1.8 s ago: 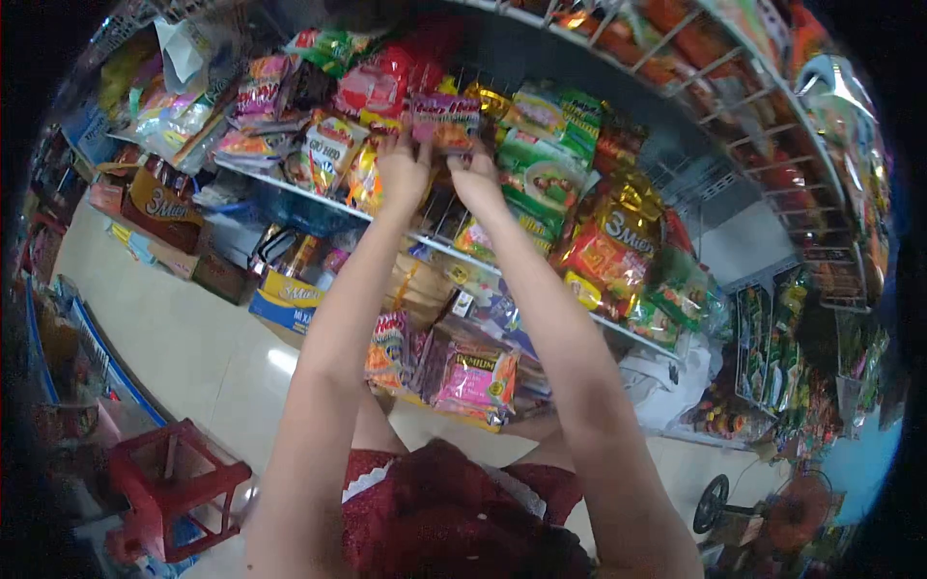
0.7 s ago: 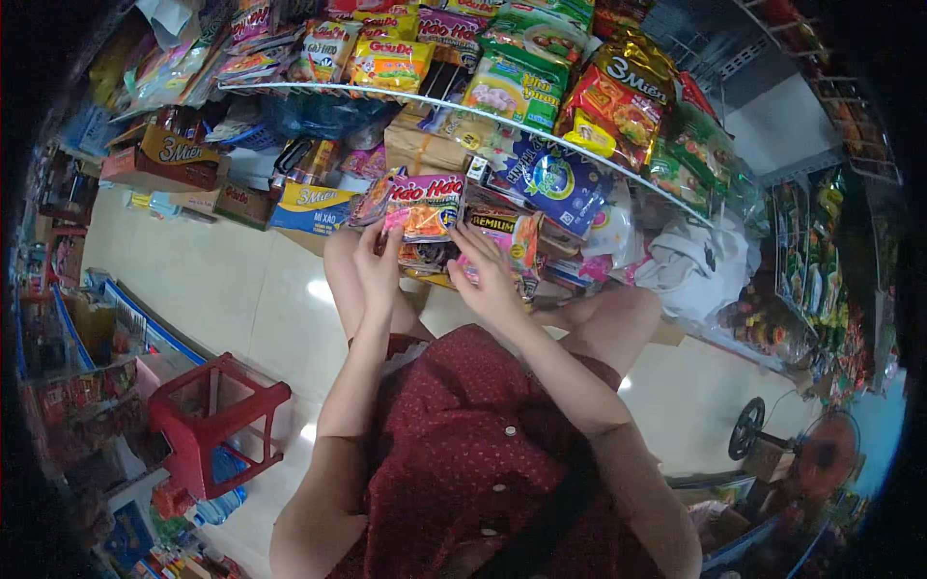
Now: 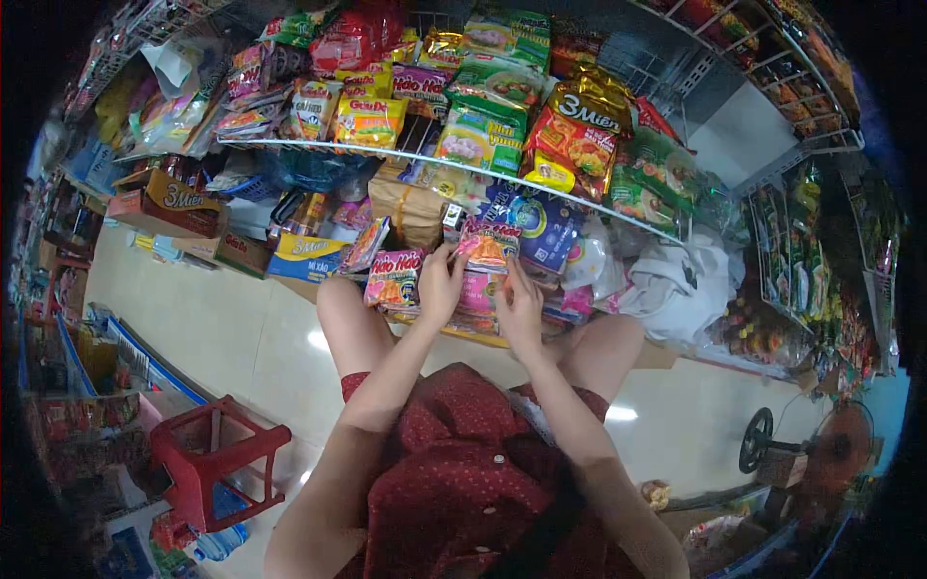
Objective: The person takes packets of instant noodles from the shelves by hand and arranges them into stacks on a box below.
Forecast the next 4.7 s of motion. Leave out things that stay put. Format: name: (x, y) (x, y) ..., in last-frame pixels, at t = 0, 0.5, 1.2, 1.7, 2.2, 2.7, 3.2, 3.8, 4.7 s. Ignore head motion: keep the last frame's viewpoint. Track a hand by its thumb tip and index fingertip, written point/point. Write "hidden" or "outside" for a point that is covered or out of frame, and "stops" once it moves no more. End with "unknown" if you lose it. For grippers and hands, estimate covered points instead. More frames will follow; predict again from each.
purple Hao Hao noodle packets: (420, 90) (420, 90) (420, 90) (424, 85) (428, 91) (385, 83) (401, 260) (408, 270) (400, 268)
left hand: (464, 255)/(455, 252) (468, 263)/(451, 245) (417, 162)/(400, 133) (402, 88)/(387, 64) (408, 81)/(395, 75) (334, 89)/(330, 91) (366, 243)/(365, 246) (386, 255)/(370, 242) (421, 263)/(414, 248)
right hand: (499, 284)/(511, 258) (512, 281)/(525, 256) (475, 204)/(483, 168) (417, 115)/(440, 92) (416, 114)/(448, 95) (396, 147)/(387, 102) (422, 303)/(415, 272) (424, 313)/(421, 285) (527, 279)/(533, 258)

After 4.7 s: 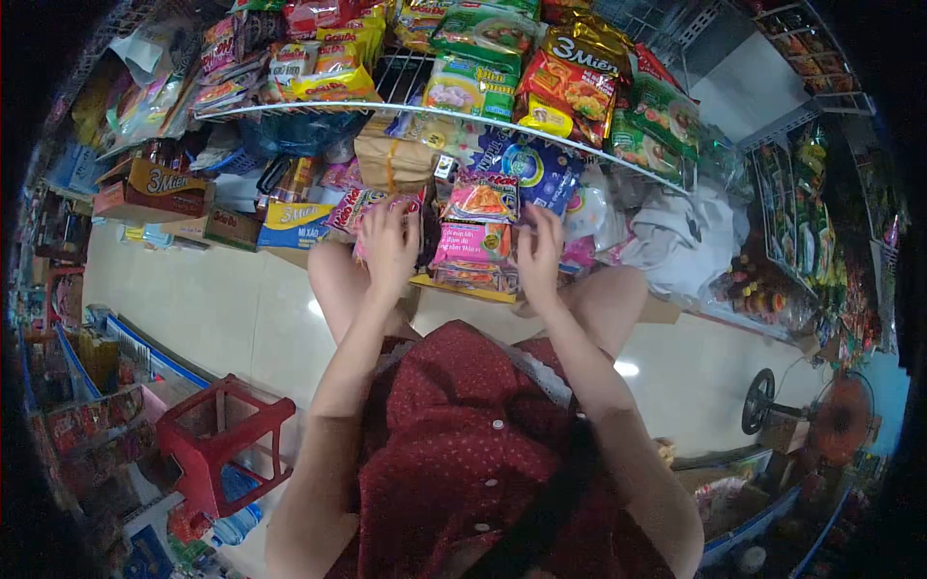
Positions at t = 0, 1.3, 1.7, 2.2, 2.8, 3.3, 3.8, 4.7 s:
purple Hao Hao noodle packet: (484, 198) (390, 2) (410, 19) (409, 33) stops
pink and gold Premium noodle packet: (472, 240) (472, 240) (472, 240) (472, 240) (476, 232) (481, 223) (624, 86) hidden
left hand: (412, 217)/(404, 202) (361, 18)/(356, 17) (390, 29)/(385, 31) (372, 68)/(365, 64) (454, 240)/(432, 211) (457, 235)/(443, 207) (552, 139)/(547, 68) unknown
right hand: (525, 228)/(531, 207) (393, 33)/(412, 13) (392, 65)/(421, 26) (397, 92)/(392, 80) (512, 243)/(516, 222) (512, 253)/(527, 227) (654, 180)/(705, 144) unknown

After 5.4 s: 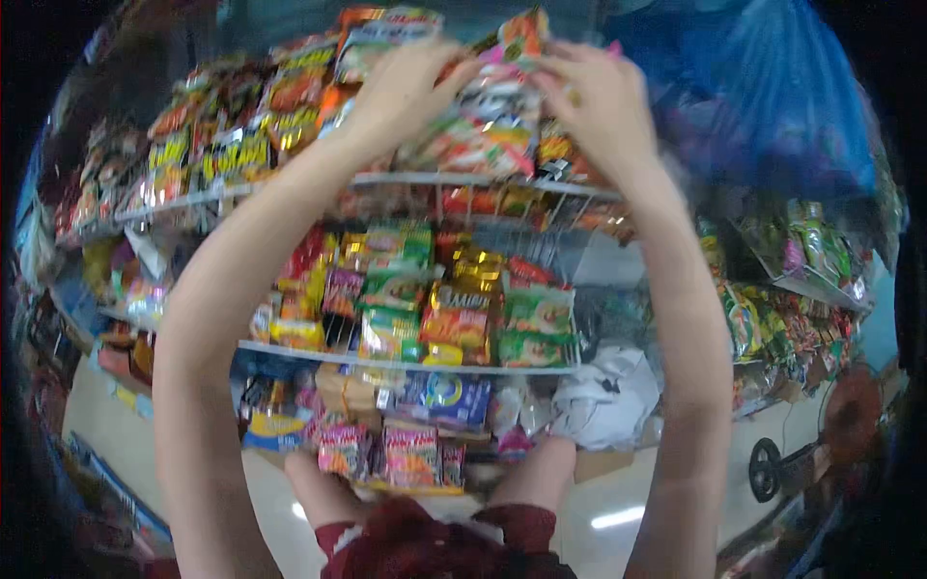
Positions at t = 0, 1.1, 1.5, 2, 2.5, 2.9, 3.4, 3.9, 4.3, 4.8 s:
purple Hao Hao noodle packets: (342, 450) (342, 450) (342, 450) (342, 450) (342, 450) (342, 450) (346, 443) (333, 321) stops
purple Hao Hao noodle packet: (411, 456) (409, 447) (366, 406) (328, 298) (335, 316) (337, 304) stops
left hand: (476, 70)/(464, 63) (403, 457)/(386, 440) (370, 428)/(332, 404) (308, 311)/(297, 287) (320, 308)/(316, 304) (316, 420)/(308, 412) (340, 442)/(324, 429) (321, 337)/(303, 321) (316, 332)/(307, 314) (318, 334)/(309, 316)
right hand: (539, 82)/(544, 63) (429, 454)/(438, 432) (396, 423)/(396, 392) (334, 320)/(345, 292) (334, 328)/(337, 308) (357, 426)/(348, 412) (356, 457)/(367, 432) (351, 335)/(359, 304) (347, 341)/(353, 321) (344, 343)/(354, 321)

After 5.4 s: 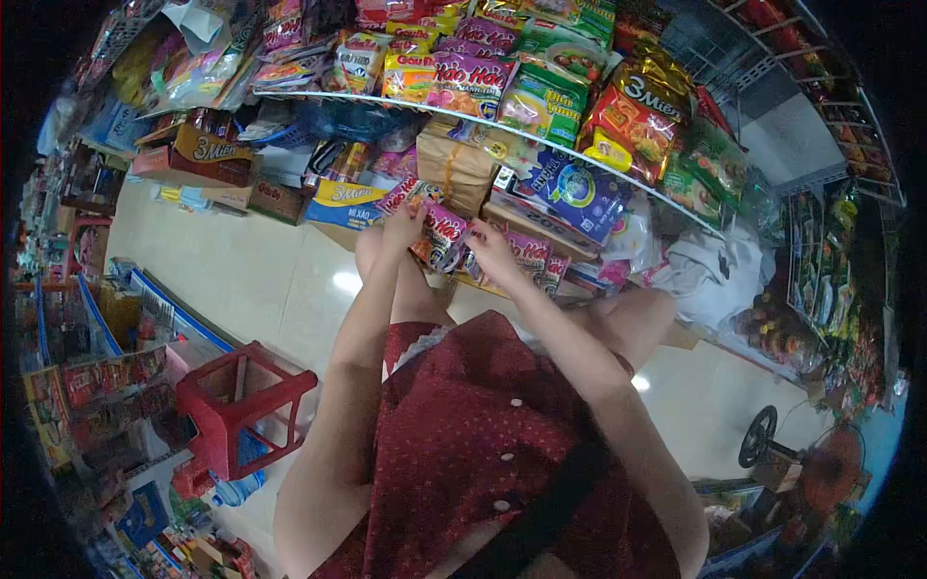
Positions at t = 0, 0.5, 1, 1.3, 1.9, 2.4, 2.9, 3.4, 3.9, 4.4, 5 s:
purple Hao Hao noodle packet: (440, 236) (456, 213) (482, 69) (478, 81) stops
purple Hao Hao noodle packet: (524, 258) (524, 258) (524, 258) (524, 258) (524, 258) (519, 259) (507, 189) (473, 10) (479, 38) stops
left hand: (423, 209)/(408, 205) (437, 192)/(427, 181) (449, 55)/(434, 52) (448, 79)/(443, 63) (457, 121)/(457, 91) (507, 272)/(490, 244) (483, 214)/(469, 181) (447, 40)/(444, 1) (459, 61)/(455, 42) (496, 209)/(488, 179) (515, 274)/(491, 245)
right hand: (464, 232)/(474, 214) (482, 218)/(496, 188) (515, 84)/(537, 49) (493, 110)/(518, 79) (505, 127)/(517, 91) (541, 270)/(542, 259) (521, 237)/(534, 202) (491, 57)/(523, 13) (483, 95)/(497, 58) (534, 232)/(528, 202) (539, 279)/(536, 269)

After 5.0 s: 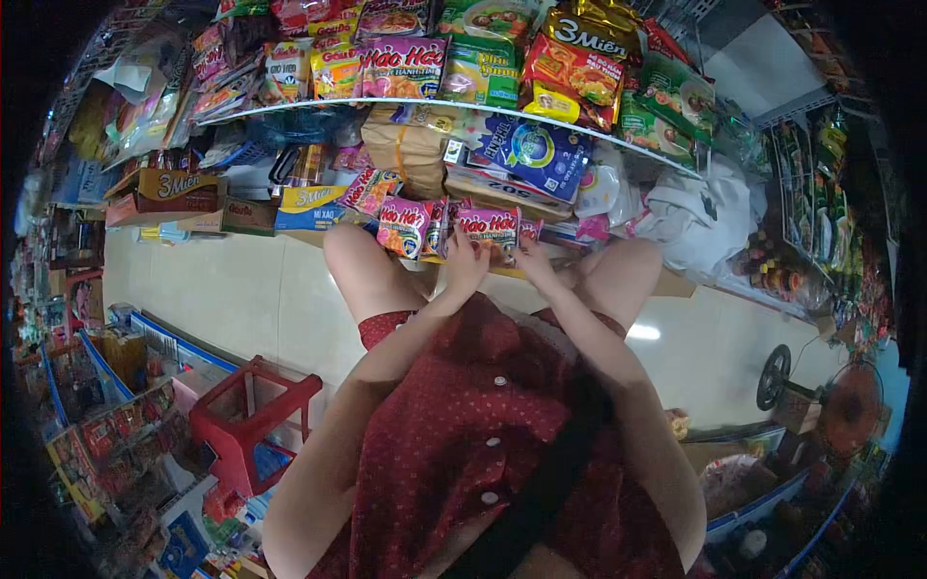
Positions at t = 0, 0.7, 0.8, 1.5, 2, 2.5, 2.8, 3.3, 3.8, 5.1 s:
purple Hao Hao noodle packet: (487, 232) (408, 58) (390, 16) (392, 16) (389, 12) (389, 12) (389, 12) hidden hidden hidden
purple Hao Hao noodle packet: (406, 227) (406, 227) (406, 227) (406, 227) (404, 226) (423, 219) (402, 188) outside (390, 3) (393, 15)
purple Hao Hao noodle packet: hidden hidden hidden hidden hidden hidden hidden (407, 228) (407, 228) (410, 171)
left hand: (485, 247)/(455, 222) (395, 87)/(333, 53) (379, 36)/(326, 14) (371, 47)/(357, 31) (396, 210)/(374, 198) (415, 208)/(387, 198) (388, 190)/(358, 170) outside (361, 15)/(355, 12) (394, 204)/(383, 189)
right hand: (511, 248)/(508, 238) (456, 112)/(463, 66) (433, 60)/(448, 18) (414, 59)/(413, 26) (434, 217)/(431, 195) (432, 236)/(436, 218) (439, 211)/(439, 179) (415, 2)/outside (406, 56)/(435, 10) (456, 200)/(452, 165)

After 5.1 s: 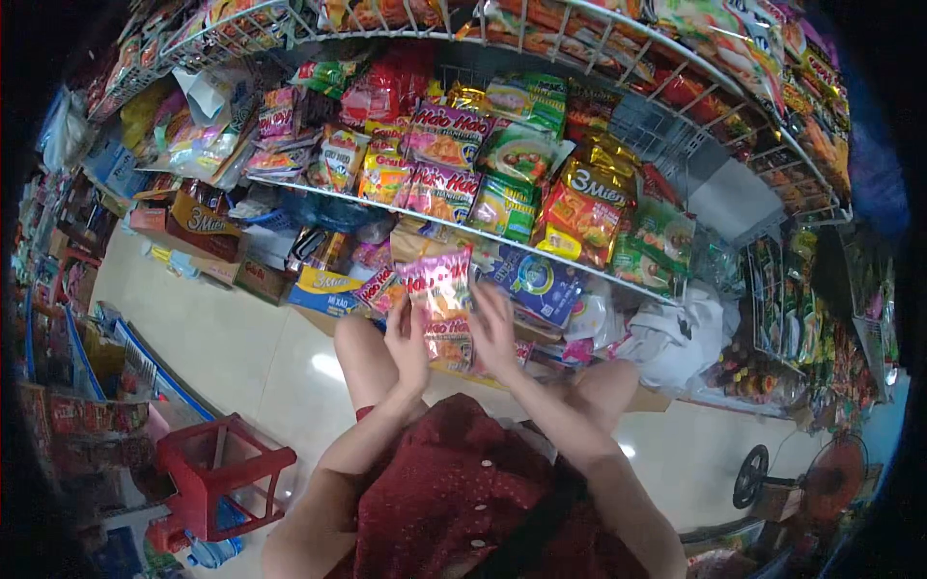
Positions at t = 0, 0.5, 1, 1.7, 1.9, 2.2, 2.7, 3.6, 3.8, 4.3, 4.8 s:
purple Hao Hao noodle packet: (437, 285) (463, 92) (464, 105) stops
purple Hao Hao noodle packet: (448, 342) (448, 342) (448, 342) (448, 342) (443, 340) (435, 322) (444, 171) (438, 188) stops
purple Hao Hao noodle packet: (502, 355) (502, 355) (502, 355) (502, 355) (502, 355) (502, 355) (502, 355) (498, 359) (501, 355) (500, 359) (475, 264)
left hand: (418, 310)/(410, 295) (437, 103)/(429, 89) (440, 104)/(435, 94) (431, 343)/(424, 341) (430, 345)/(431, 345) (420, 338)/(410, 325) (419, 193)/(404, 169) (473, 353)/(464, 328) (483, 365)/(474, 352) (481, 376)/(478, 365) (436, 289)/(434, 274)
right hand: (472, 316)/(474, 286) (473, 114)/(492, 93) (473, 120)/(490, 107) (466, 344)/(467, 348) (466, 345)/(463, 347) (464, 341)/(464, 319) (451, 220)/(464, 189) (511, 343)/(528, 321) (511, 357)/(529, 340) (511, 366)/(519, 353) (501, 303)/(516, 271)

